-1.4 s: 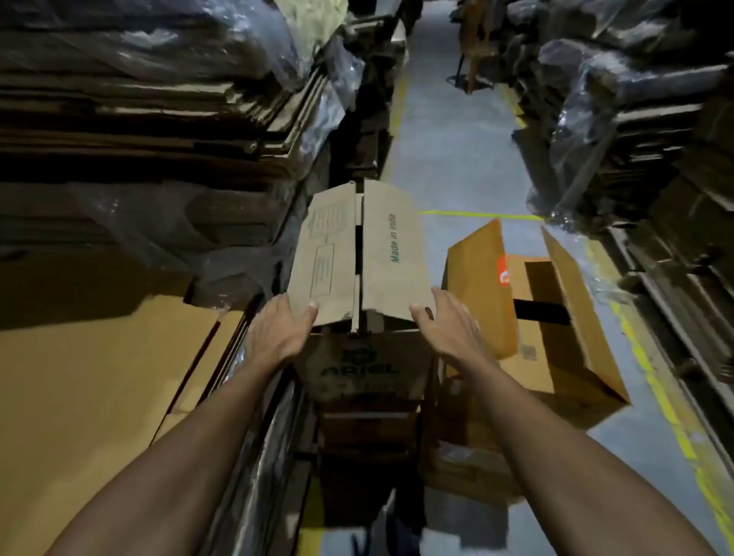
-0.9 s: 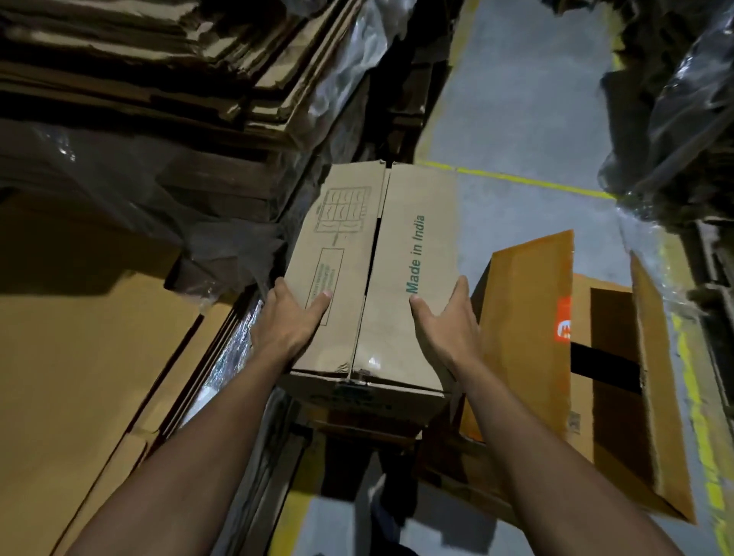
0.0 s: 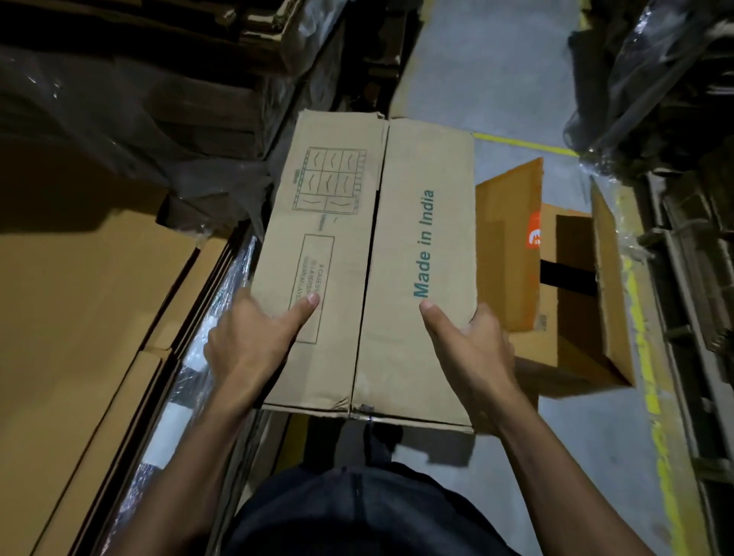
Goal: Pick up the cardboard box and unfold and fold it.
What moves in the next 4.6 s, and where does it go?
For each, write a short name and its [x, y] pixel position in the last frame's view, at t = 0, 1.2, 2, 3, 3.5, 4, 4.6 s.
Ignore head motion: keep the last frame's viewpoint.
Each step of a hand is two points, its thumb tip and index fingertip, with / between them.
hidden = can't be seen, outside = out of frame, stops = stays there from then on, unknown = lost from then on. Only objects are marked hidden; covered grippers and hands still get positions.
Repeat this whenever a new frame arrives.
beige Ariel cardboard box: [369, 269] outside outside outside outside outside outside
left hand: [313, 294]/[270, 302] outside outside outside outside outside outside
right hand: [427, 301]/[448, 310] outside outside outside outside outside outside

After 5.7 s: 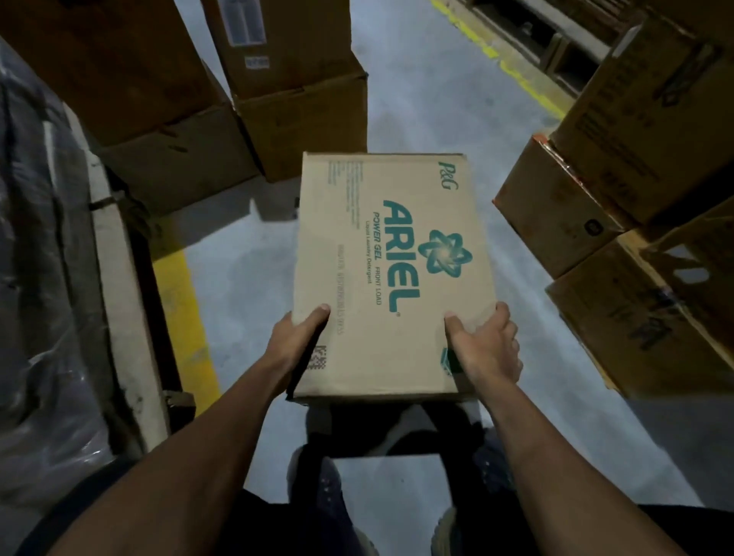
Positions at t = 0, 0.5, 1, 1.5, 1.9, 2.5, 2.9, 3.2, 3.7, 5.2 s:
beige Ariel cardboard box: [392, 275] [393, 249] [331, 254] [348, 266] [417, 276] [333, 281] [324, 283] [330, 284] [352, 286] [340, 335]
left hand: [325, 310]/[320, 315] [335, 268]/[327, 255] [333, 281]/[305, 251] [273, 288]/[235, 285] [334, 293]/[336, 315] [252, 293]/[232, 301] [247, 297]/[232, 279] [248, 297]/[234, 291] [248, 297]/[232, 290] [379, 455]/[358, 398]
right hand: [451, 313]/[500, 304] [447, 293]/[469, 305] [400, 277]/[401, 283] [415, 266]/[422, 261] [503, 283]/[514, 295] [380, 277]/[414, 251] [334, 290]/[329, 237] [394, 258]/[397, 182] [451, 262]/[481, 254] [449, 340]/[454, 333]

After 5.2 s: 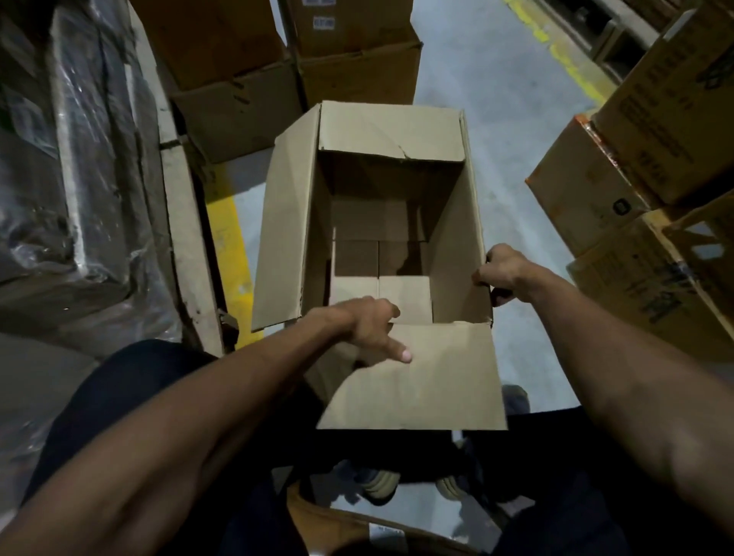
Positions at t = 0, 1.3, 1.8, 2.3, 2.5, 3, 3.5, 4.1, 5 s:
beige Ariel cardboard box: [384, 264] [386, 256] [378, 227] [384, 228] [383, 238] [383, 252] [386, 245] [412, 216] [400, 217]
left hand: [412, 356]/[393, 319] [383, 204]/[392, 158] [357, 108]/[364, 92] [380, 147]/[378, 111] [387, 148]/[380, 121] [321, 208]/[296, 182] [306, 227]/[298, 233] [328, 178]/[309, 153] [436, 350]/[416, 353]
right hand: [478, 279]/[483, 275] [460, 201]/[477, 191] [455, 208]/[465, 192] [454, 210]/[466, 190] [455, 211]/[466, 193] [459, 229]/[469, 232] [471, 239]/[472, 236] [521, 211]/[528, 210] [524, 208]/[532, 197]

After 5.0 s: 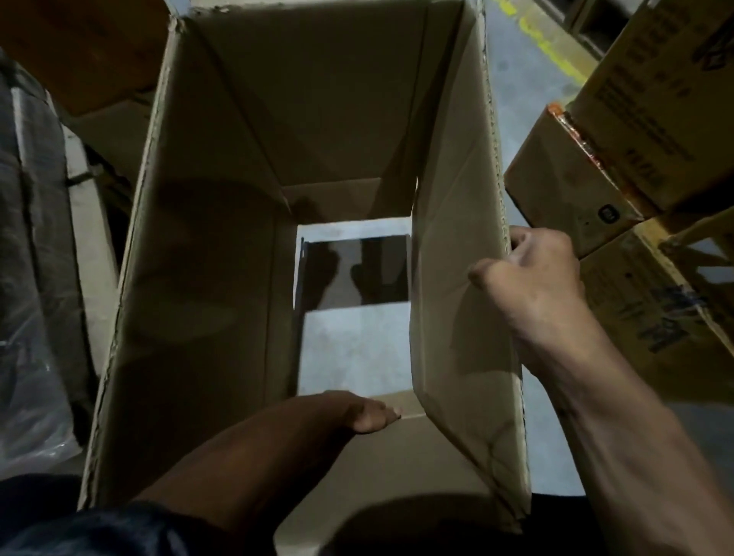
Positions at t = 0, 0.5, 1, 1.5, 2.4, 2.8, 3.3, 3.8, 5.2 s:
beige Ariel cardboard box: [333, 264] [348, 268] [369, 297] [416, 330] [350, 240] [293, 93] hidden hidden hidden
left hand: [398, 409]/[380, 408] [371, 315]/[361, 287] [241, 269]/[214, 180] [397, 404]/[335, 311] [326, 244]/[303, 259] [253, 57]/[238, 118] unknown
right hand: [473, 264]/[478, 257] [496, 245]/[500, 234] [535, 228]/[550, 211] [532, 218]/[536, 208] [409, 185]/[425, 193] [435, 290]/[443, 306] outside unknown

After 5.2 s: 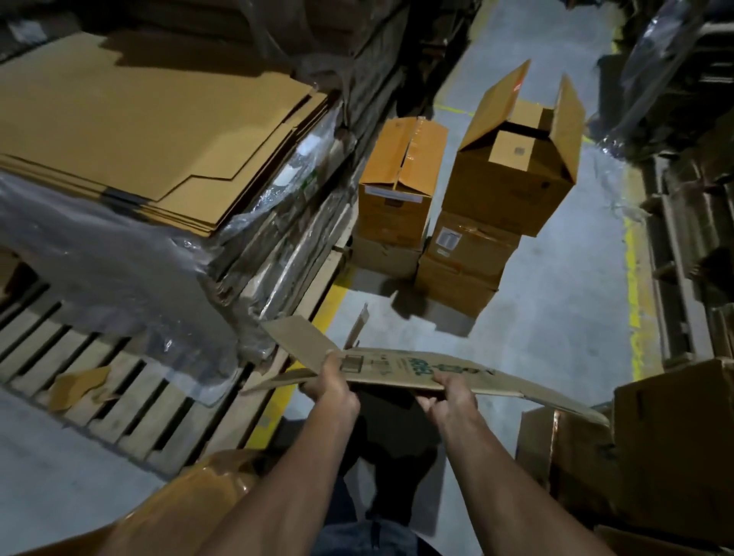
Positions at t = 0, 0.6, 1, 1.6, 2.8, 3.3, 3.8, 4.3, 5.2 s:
beige Ariel cardboard box: [413, 369] [399, 316] [363, 245] [202, 59] [274, 153] [264, 122] [157, 27] [156, 95] [142, 86]
left hand: [344, 339]/[336, 364] [321, 341]/[301, 336] [283, 281]/[271, 276] [149, 158]/[149, 153] [157, 155]/[167, 174] [148, 122]/[159, 133] [45, 77]/[60, 81] [85, 148]/[89, 168] [114, 132]/[94, 138]
right hand: [429, 383]/[440, 376] [420, 358]/[437, 345] [396, 317]/[413, 305] [290, 163]/[304, 147] unknown

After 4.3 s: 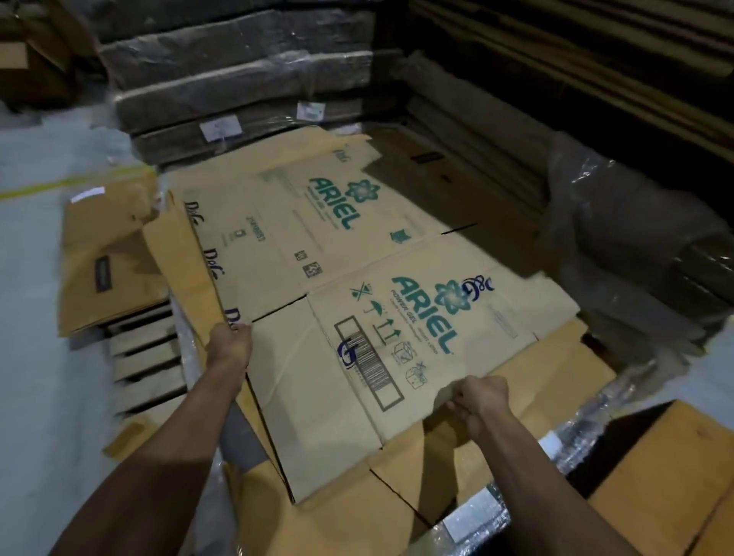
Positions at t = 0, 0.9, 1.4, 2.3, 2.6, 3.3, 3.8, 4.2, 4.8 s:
beige Ariel cardboard box: [361, 292] [350, 282] [350, 282] hidden hidden hidden hidden hidden hidden
left hand: [244, 318]/[238, 331] [283, 320]/[260, 311] [512, 414]/[501, 390] outside outside outside outside outside outside
right hand: [453, 396]/[455, 385] [465, 374]/[473, 368] [639, 494]/[654, 492] unknown

